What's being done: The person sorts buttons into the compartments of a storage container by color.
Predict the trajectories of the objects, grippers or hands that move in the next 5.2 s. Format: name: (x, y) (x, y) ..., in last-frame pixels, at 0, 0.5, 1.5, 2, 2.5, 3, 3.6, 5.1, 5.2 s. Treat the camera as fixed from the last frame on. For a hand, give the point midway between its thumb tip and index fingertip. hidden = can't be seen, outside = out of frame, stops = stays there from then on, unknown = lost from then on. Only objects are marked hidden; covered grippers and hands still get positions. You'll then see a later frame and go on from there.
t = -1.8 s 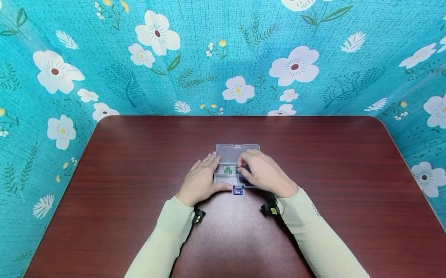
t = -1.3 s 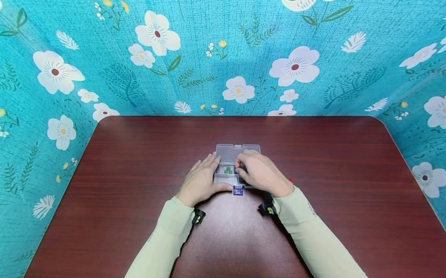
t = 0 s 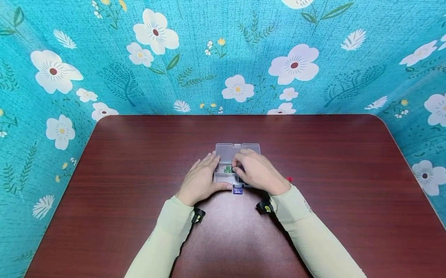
right hand: (239, 168) (244, 169) (275, 172) (287, 176) (295, 179) (295, 180) stops

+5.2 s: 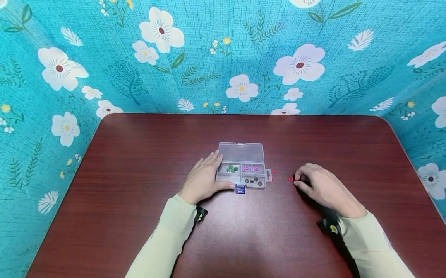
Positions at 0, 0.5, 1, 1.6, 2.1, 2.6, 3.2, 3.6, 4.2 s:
right hand: (301, 182) (300, 182) (296, 180) (288, 176) (279, 175) (268, 174) (254, 175) (249, 175) (241, 177)

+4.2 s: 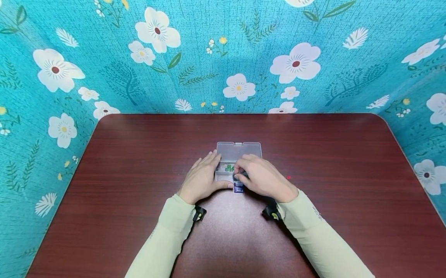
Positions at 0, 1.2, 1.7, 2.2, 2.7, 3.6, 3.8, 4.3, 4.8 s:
right hand: (240, 176) (237, 178) (238, 177) (243, 173) (252, 168) (281, 167) (284, 169) (290, 172) (292, 176)

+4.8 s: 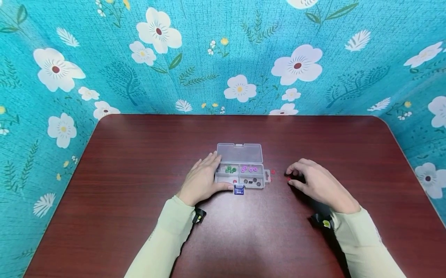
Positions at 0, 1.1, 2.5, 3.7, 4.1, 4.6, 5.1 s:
red button: hidden (290, 179) (290, 178) (275, 172) hidden hidden hidden
right hand: (293, 179) (294, 180) (296, 181) (282, 174) (275, 173) (263, 174) (253, 174)

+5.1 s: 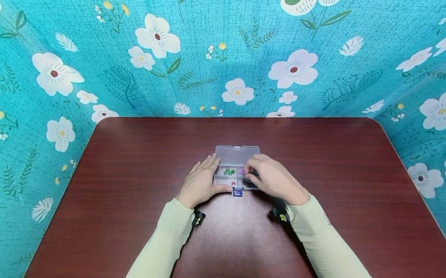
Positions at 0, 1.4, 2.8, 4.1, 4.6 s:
right hand: (251, 176) (233, 180) (237, 178) (269, 166) (275, 169)

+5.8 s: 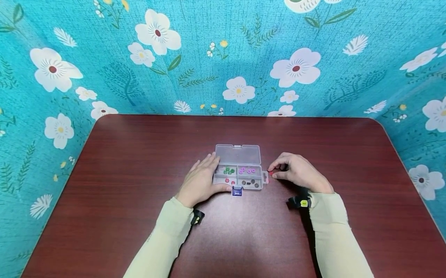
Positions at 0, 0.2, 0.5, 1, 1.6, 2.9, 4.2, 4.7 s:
red button: (271, 173) (271, 173) (271, 173) (272, 173) (271, 173) (268, 165) (249, 172) (239, 173)
right hand: (275, 174) (275, 174) (276, 175) (277, 175) (277, 175) (274, 167) (254, 173) (244, 175)

